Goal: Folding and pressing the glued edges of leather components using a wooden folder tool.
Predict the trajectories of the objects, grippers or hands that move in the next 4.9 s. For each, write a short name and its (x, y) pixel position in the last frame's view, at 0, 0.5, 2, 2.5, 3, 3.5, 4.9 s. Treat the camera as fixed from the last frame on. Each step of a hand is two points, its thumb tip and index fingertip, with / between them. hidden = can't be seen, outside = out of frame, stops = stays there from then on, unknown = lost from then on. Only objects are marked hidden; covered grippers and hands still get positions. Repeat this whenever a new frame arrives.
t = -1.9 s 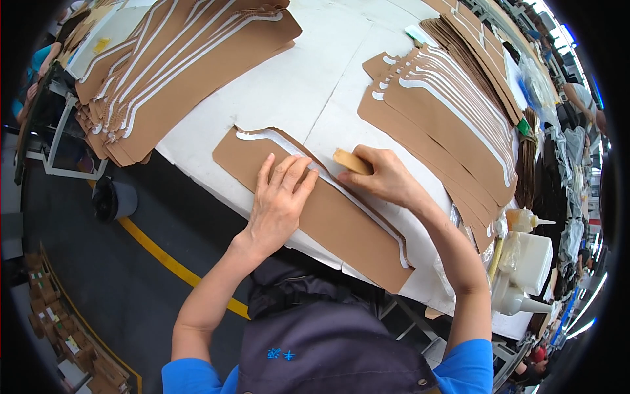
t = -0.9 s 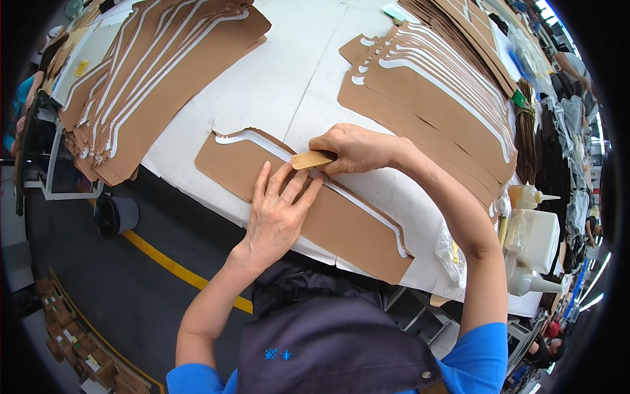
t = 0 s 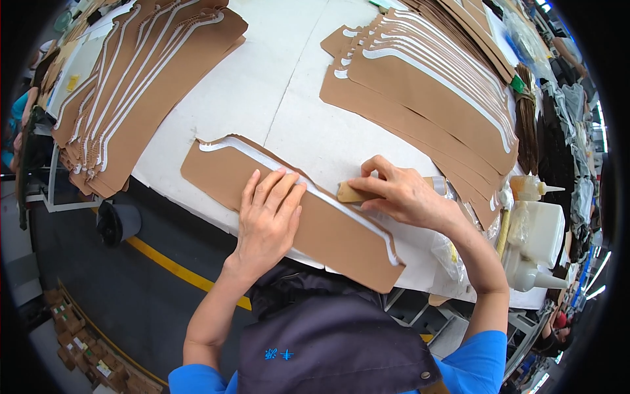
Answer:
wooden folder tool with grey tip: (392, 189) (375, 172) (359, 161) (353, 153) (324, 183) (329, 183) (385, 207)
left hand: (294, 206)/(300, 183) (301, 222)/(304, 197) (289, 214)/(290, 188) (290, 214)/(293, 188) (293, 222)/(300, 199) (291, 220)/(304, 197) (298, 221)/(309, 200)
right hand: (366, 207)/(352, 185) (358, 207)/(330, 196) (338, 197)/(322, 187) (334, 175)/(322, 152) (296, 190)/(310, 180) (300, 194)/(320, 181) (369, 215)/(359, 185)

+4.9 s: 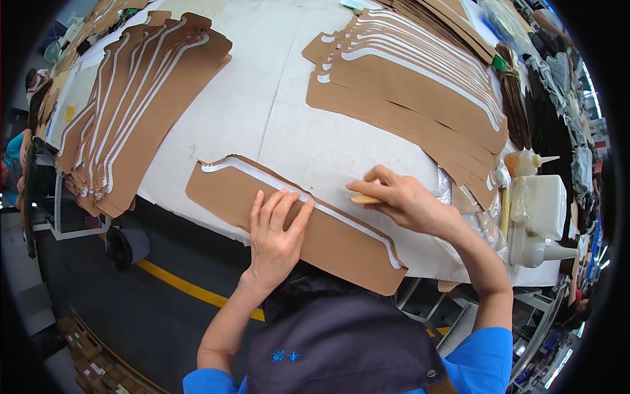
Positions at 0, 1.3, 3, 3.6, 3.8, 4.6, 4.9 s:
wooden folder tool with grey tip: (382, 199) (354, 164) (285, 128) (277, 123) (286, 127) (275, 119) (266, 117)
brown leather piece with white tape: (299, 221) (292, 220) (278, 212) (280, 218) (278, 216) stops
left hand: (300, 222)/(308, 201) (303, 222)/(298, 197) (261, 199)/(243, 172) (268, 208)/(252, 181) stops
right hand: (367, 209)/(354, 182) (337, 198)/(321, 189) (282, 161)/(258, 160) (282, 157)/(253, 160) (289, 164)/(259, 164) (277, 157)/(254, 160) (273, 157)/(256, 162)

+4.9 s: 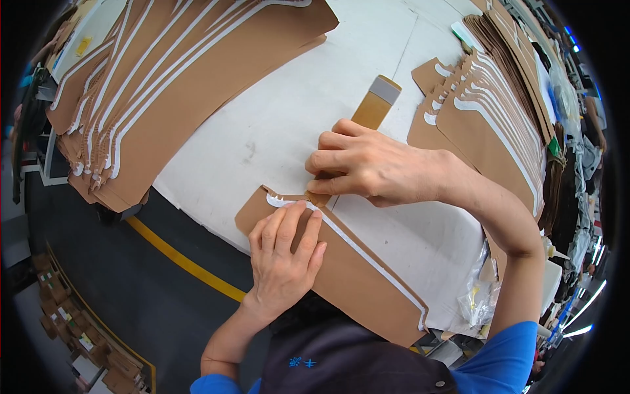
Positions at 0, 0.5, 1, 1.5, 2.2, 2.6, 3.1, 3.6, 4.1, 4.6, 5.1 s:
wooden folder tool with grey tip: (354, 138) (329, 127) (326, 155) (382, 250) (487, 319) (463, 314) (429, 296) (423, 294) (426, 289) (459, 286) (430, 295)
brown leather piece with white tape: (336, 258) (337, 261) (348, 270) (353, 278) (356, 281) (354, 281) (352, 280) (350, 272) stops
small pale rubber lump: hidden hidden hidden hidden hidden (446, 302) (386, 295) (377, 285) (380, 280) (452, 262) (394, 285)
left hand: (318, 245)/(318, 213) (313, 243)/(307, 215) (305, 236)/(300, 209) (304, 225)/(301, 199) (320, 229)/(336, 204) (306, 225)/(313, 216) (372, 286)/(390, 279) (369, 292)/(383, 283) (372, 287)/(382, 281) (376, 287)/(396, 281) (378, 290)/(390, 283)
right hand: (348, 189)/(329, 191) (326, 185)/(309, 195) (309, 163)/(294, 142) (384, 264)/(348, 253) (500, 326)/(494, 313) (445, 307)/(456, 298) (399, 291)/(402, 280) (394, 283)/(398, 279) (394, 280)/(397, 276) (440, 271)/(446, 266) (400, 286)/(406, 279)

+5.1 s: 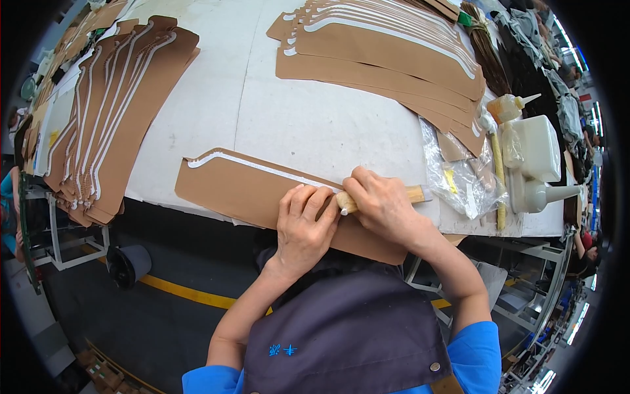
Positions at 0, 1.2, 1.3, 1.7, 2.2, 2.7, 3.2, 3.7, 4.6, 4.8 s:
wooden folder tool with grey tip: (392, 197) (394, 190) (408, 171) (390, 184) (385, 181) (380, 181) (378, 178) (377, 184) (363, 171) (361, 174)
small pale rubber lump: (345, 202) (338, 199) (363, 159) (352, 189) (346, 192) (341, 184) (338, 188) (337, 179) (319, 182) (322, 170)
left hand: (331, 213)/(334, 199) (327, 215)/(335, 197) (325, 215)/(337, 196) (326, 215)/(336, 196) (325, 216)/(333, 200) (326, 216)/(335, 196) (323, 218)/(331, 197) (324, 213)/(326, 195) (320, 213)/(317, 193) (320, 213)/(317, 194)
right hand: (356, 203)/(352, 190) (354, 191)/(352, 184) (373, 163)/(374, 157) (353, 191)/(349, 179) (350, 191)/(346, 180) (341, 190)/(341, 175) (342, 192)/(332, 178) (335, 188)/(336, 173) (321, 182)/(321, 172) (319, 178)/(322, 166)

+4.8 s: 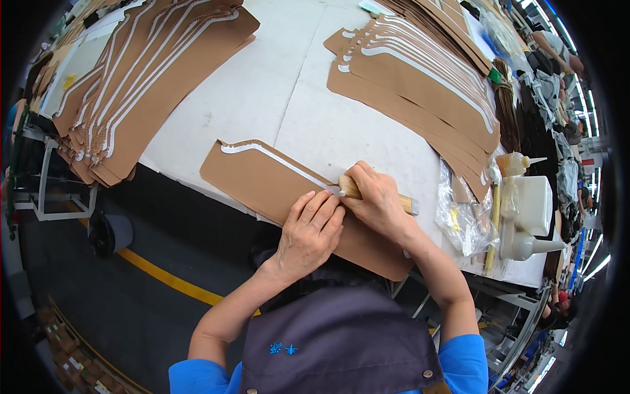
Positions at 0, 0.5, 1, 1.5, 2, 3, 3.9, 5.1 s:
wooden folder tool with grey tip: (382, 197) (390, 196) (412, 231) (405, 225) (412, 221) (417, 217) stops
brown leather piece with white tape: (309, 207) (313, 209) (317, 213) stops
small pale rubber lump: (348, 186) (350, 176) (381, 225) (354, 220) (376, 213) (378, 212) (376, 216) (392, 211)
left hand: (337, 226)/(340, 207) (335, 226)/(341, 206) (352, 233)/(362, 215) (351, 231)/(358, 216) (355, 234)/(363, 215) (349, 233)/(362, 216) (357, 235)/(368, 219) (360, 237)/(374, 222)
right hand: (342, 193)/(349, 183) (347, 181)/(355, 172) (378, 229)/(383, 216) (364, 220)/(368, 212) (371, 214)/(379, 205) (373, 218)/(379, 205) (373, 223)/(378, 210) (387, 220)/(390, 209)

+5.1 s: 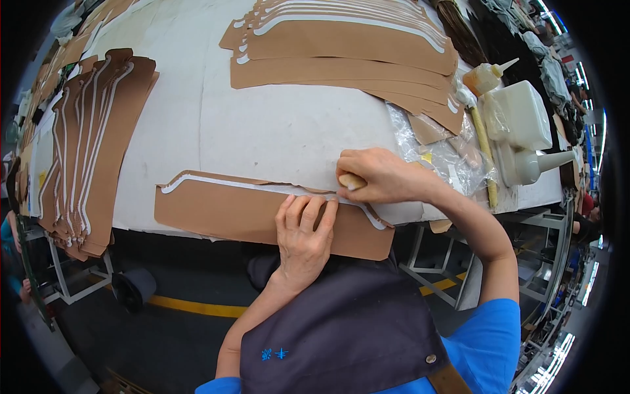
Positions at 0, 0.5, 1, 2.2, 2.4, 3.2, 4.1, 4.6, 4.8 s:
wooden folder tool with grey tip: (386, 180) (385, 174) (418, 131) (413, 165) (409, 166) (383, 154) (360, 148) (341, 143) (333, 141)
small pale rubber lump: (351, 181) (334, 208) hidden hidden hidden hidden hidden hidden hidden
left hand: (326, 220)/(333, 201) (323, 223)/(336, 202) (330, 224)/(345, 202) (338, 224)/(347, 202) (337, 224)/(348, 202) (336, 225)/(337, 206) (327, 226)/(317, 206) (312, 223)/(301, 203) (305, 219)/(293, 199)
right hand: (348, 193)/(349, 180) (345, 198)/(348, 188) (399, 123)/(391, 110) (400, 187)/(376, 174) (397, 193)/(372, 188) (381, 196)/(364, 189) (358, 192)/(343, 185) (338, 187)/(322, 183) (331, 186)/(315, 181)

